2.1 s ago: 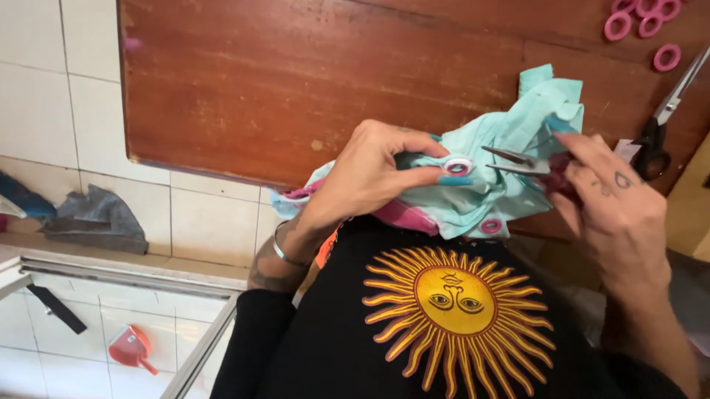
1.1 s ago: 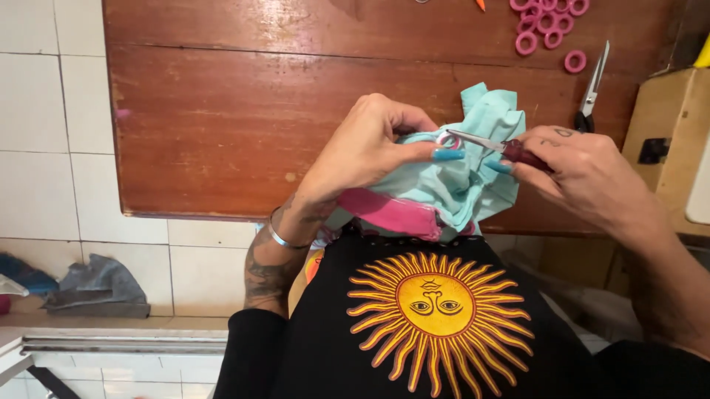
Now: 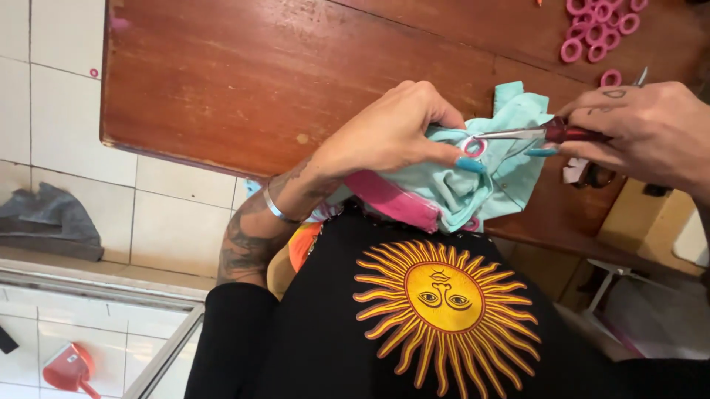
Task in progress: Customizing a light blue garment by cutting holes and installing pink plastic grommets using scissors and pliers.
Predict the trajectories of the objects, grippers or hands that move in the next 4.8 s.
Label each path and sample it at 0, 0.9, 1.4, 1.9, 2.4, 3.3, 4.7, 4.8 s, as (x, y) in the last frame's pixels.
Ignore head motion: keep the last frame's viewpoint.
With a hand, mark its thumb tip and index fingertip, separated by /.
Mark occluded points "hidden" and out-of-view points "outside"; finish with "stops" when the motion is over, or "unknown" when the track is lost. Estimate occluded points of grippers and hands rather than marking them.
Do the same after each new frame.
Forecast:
light blue garment with pink grommets: (460, 172) (470, 171) (462, 177) (466, 168) (462, 169) (416, 159) (443, 93) (434, 94)
red-handled needle-nose pliers: (544, 133) (530, 149) (534, 167) (495, 185) (510, 186) (521, 108) (479, 71) (464, 61)
left hand: (474, 162)/(456, 167) (467, 153)/(475, 160) (442, 118)/(445, 140) (440, 127)/(407, 162) (423, 166)/(442, 102) (422, 38)/(399, 62) (394, 188)/(400, 157) (372, 195)/(370, 172)
right hand: (558, 147)/(576, 132) (532, 164)/(553, 155) (542, 169)/(564, 170) (496, 206)/(477, 210) (508, 202)/(521, 236) (482, 143)/(516, 146) (471, 86)/(457, 90) (454, 66)/(441, 54)

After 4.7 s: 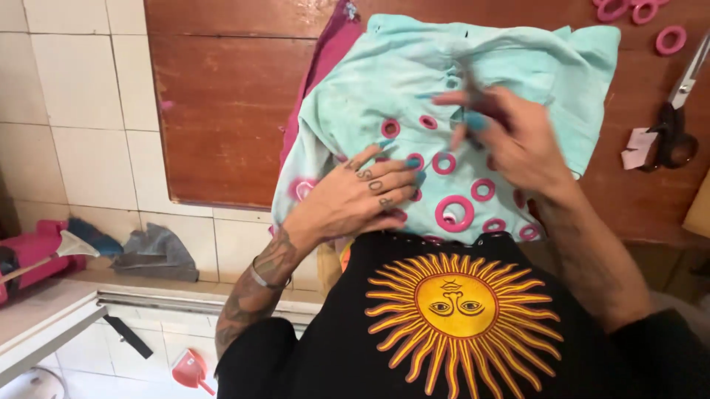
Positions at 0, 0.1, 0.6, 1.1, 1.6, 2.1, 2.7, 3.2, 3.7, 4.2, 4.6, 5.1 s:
light blue garment with pink grommets: (444, 122) (437, 123) (441, 126) (442, 120) (434, 123) (483, 122) (490, 117) (476, 118) (481, 116) (479, 112) (491, 115) (500, 117)
red-handled needle-nose pliers: (475, 98) (461, 82) (471, 132) (475, 112) (472, 107) (558, 104) (493, 118) (508, 103) (495, 116) (497, 109) (499, 110) (542, 115)
left hand: (409, 223)/(412, 191) (389, 231)/(386, 208) (371, 78)/(306, 30) (360, 49)/(342, 60) (333, 120)/(323, 110) (404, 69)/(401, 59) (395, 75)/(386, 66) (356, 100)/(352, 98) (401, 90)/(394, 96) (386, 78)/(390, 82) (406, 134)/(408, 121) (418, 129)/(410, 116)
right hand: (467, 116)/(457, 119) (453, 92)/(438, 81) (472, 145)/(466, 145) (472, 128)/(457, 135) (471, 121)/(457, 127) (548, 104)/(534, 115) (491, 131)/(475, 118) (506, 114)/(485, 105) (492, 128)/(474, 107) (496, 124)/(477, 106) (490, 124)/(489, 139) (538, 134)/(519, 152)

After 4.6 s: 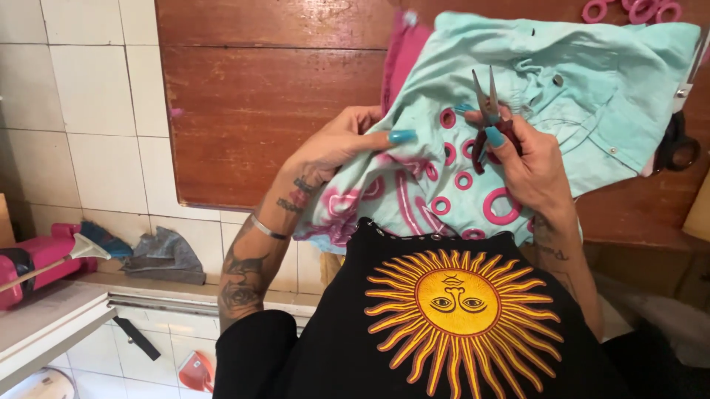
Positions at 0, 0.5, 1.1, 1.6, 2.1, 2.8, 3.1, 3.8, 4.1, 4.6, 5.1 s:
light blue garment with pink grommets: (488, 122) (497, 125) (486, 138) (478, 135) (486, 131) (486, 127) (494, 127) (495, 120) stops
red-handled needle-nose pliers: (491, 119) (530, 126) (668, 207) (704, 187) (697, 187) (688, 187) stops
black-handled scissors: (677, 135) (677, 135) (677, 135) (677, 135) (677, 135) (693, 102) outside outside (466, 144) (470, 119) (576, 135)
left hand: (406, 140)/(408, 128) (417, 136)/(410, 123) (423, 81)/(426, 79) (405, 73)/(411, 74) (382, 72)/(360, 28) (438, 180)/(417, 169) (453, 160)/(449, 150) (478, 162)/(502, 127) (405, 109)/(454, 101) (437, 78)/(489, 62) (381, 76)/(311, 60)
right hand: (487, 131)/(487, 145) (533, 141)/(516, 158) (650, 225)/(665, 240) (663, 202)/(692, 218) (674, 144)/outside (670, 148)/outside (675, 146)/outside outside (518, 152)/(525, 144) (483, 154)/(494, 129) (532, 176)/(546, 168)

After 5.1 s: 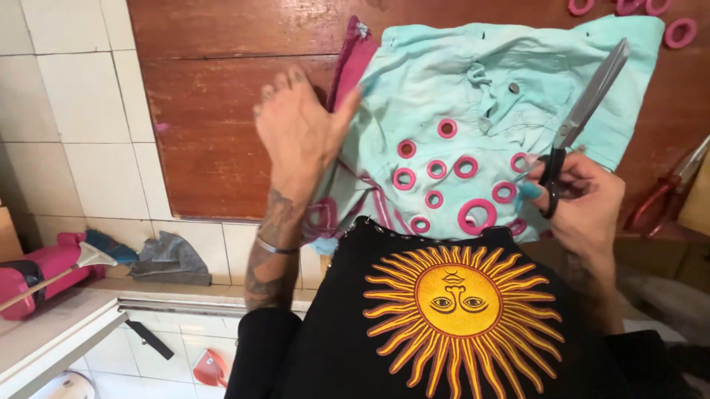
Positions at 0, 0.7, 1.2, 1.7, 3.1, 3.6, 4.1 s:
light blue garment with pink grommets: (483, 127) (497, 126) (487, 132) (495, 142) (487, 144) (490, 139) (494, 132)
black-handled scissors: (566, 139) (549, 174) (552, 170) (547, 156) (545, 149) (573, 152) (506, 191)
left hand: (365, 86)/(293, 71) (408, 100)/(418, 72) (399, 107)/(409, 98) (409, 115)/(423, 101) (407, 113)/(419, 110) (403, 111)/(415, 97) (405, 108)/(419, 93)
right hand: (522, 181)/(537, 171) (508, 224)/(516, 207) (548, 199)/(607, 174) (581, 160)/(630, 188) (637, 133)/(638, 170) (562, 221)/(610, 186) (526, 242)/(519, 244)

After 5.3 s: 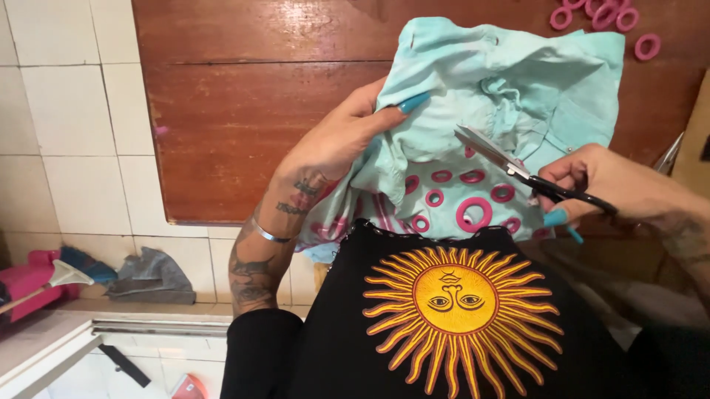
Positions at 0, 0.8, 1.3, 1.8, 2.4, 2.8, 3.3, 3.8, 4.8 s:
light blue garment with pink grommets: (477, 127) (461, 131) (465, 134) (466, 136) (483, 134) (486, 134) (475, 141) (451, 136) (417, 165)
black-handled scissors: (517, 172) (544, 148) (542, 133) (541, 132) (507, 176) (508, 180) (563, 136) (541, 111) (530, 112)
left hand: (405, 113)/(424, 85) (402, 122)/(420, 93) (408, 121)/(426, 89) (407, 123)/(426, 91) (405, 120)/(414, 107) (408, 123)/(416, 113) (410, 125)/(426, 114) (400, 128)/(418, 105) (390, 143)/(421, 138)
right hand: (543, 222)/(548, 214) (563, 205)/(598, 161) (597, 144)/(623, 120) (616, 127)/(621, 122) (494, 196)/(542, 189) (488, 198)/(535, 199) (595, 137)/(640, 127) (570, 106)/(615, 87) (538, 91)/(591, 57)

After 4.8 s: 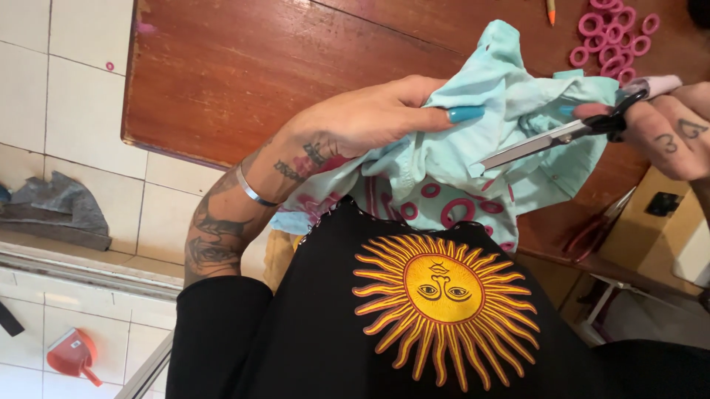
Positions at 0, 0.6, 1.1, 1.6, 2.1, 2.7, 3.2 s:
light blue garment with pink grommets: (477, 150) (471, 149) (478, 134) (502, 143) (501, 142) (498, 143) (507, 131)
black-handled scissors: (571, 132) (553, 132) (672, 118) (621, 189) (638, 168) stops
pink plastic grommet: (579, 57) (579, 57) (579, 57) (579, 57) (579, 57) (590, 57) (511, 128)
left hand: (462, 118)/(486, 124) (456, 118)/(480, 123) (419, 75)/(428, 76) (436, 93)/(433, 97) (431, 96)/(429, 96) (428, 91)/(430, 90) (461, 116)/(452, 118)
right hand: (576, 116)/(635, 98) (565, 119)/(631, 104) (621, 102)/(612, 107) (597, 215)/(617, 216) (645, 144)/(667, 155) (611, 42)/(643, 41) (531, 116)/(551, 110)

